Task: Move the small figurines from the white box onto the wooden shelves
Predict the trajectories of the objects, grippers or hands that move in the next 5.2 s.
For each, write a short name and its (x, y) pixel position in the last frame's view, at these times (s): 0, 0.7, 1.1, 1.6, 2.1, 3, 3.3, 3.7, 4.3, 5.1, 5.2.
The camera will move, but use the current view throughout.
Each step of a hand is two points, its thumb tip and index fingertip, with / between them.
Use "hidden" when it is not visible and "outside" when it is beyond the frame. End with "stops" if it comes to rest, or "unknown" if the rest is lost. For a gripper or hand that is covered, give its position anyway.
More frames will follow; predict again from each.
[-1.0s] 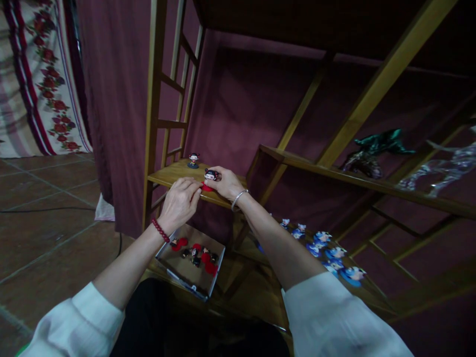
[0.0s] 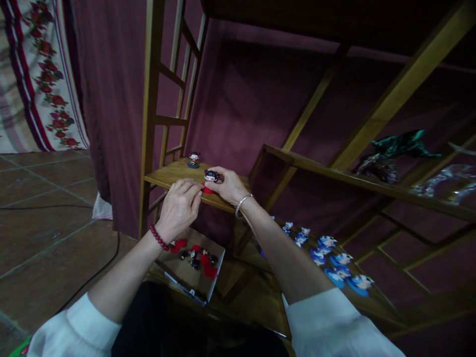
black-haired doll figurine on a red base: (210, 180) (211, 180) (210, 181) (210, 181) (209, 178) (212, 171) (213, 169) (212, 165) stops
left hand: (200, 194)/(205, 190) (201, 195)/(206, 191) (201, 194)/(205, 189) (201, 193)/(205, 186) (202, 189)/(206, 182) (206, 185)/(208, 181) (209, 184)/(212, 181) (211, 182)/(212, 178) stops
right hand: (205, 185)/(204, 174) (205, 185)/(206, 167) (208, 194)/(215, 173) (205, 191)/(210, 174) (204, 187)/(213, 165) (209, 179)/(217, 160) (211, 177)/(219, 158) (211, 174)/(219, 153) stops

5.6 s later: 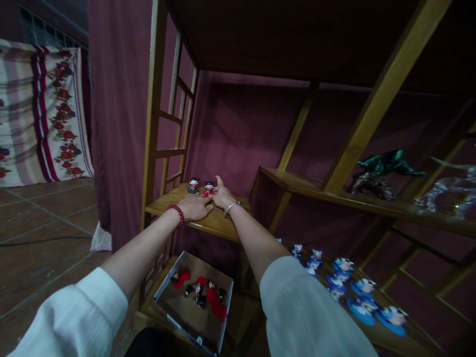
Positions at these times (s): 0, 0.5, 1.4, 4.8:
left hand: (213, 207)/(213, 199) (213, 206)/(214, 198) (200, 201)/(197, 202) (198, 289)/(204, 280)
right hand: (208, 196)/(217, 176) (208, 196)/(218, 177) (204, 197)/(217, 177) (192, 288)/(177, 277)

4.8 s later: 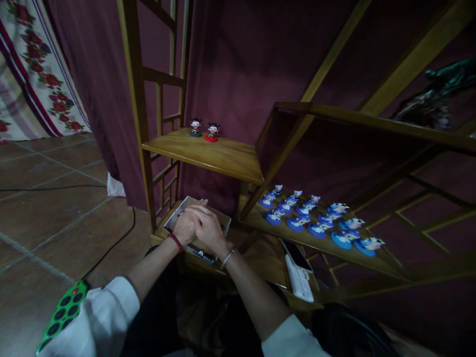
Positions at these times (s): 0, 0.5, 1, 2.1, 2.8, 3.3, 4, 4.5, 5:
small black-haired doll figurine: (193, 223) (193, 223) (193, 223) (193, 223) hidden hidden hidden (203, 236) (203, 236)
right hand: (195, 216)/(181, 208) (203, 239)/(199, 236) (206, 236)/(204, 226) (205, 234)/(201, 226) (204, 233)/(201, 229) (204, 230)/(202, 227) (202, 234)/(202, 233) stops

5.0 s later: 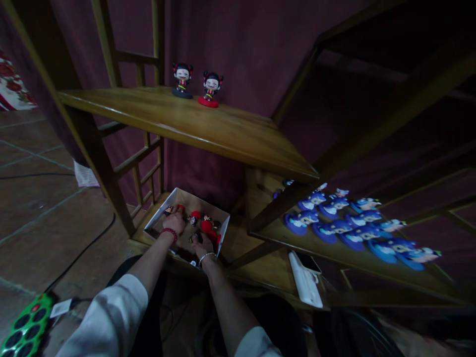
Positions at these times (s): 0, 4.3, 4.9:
round red figurine base: (180, 209) hidden (187, 235)
right hand: (195, 236)/(193, 235) (195, 234)/(199, 229) (194, 234)/(200, 228)

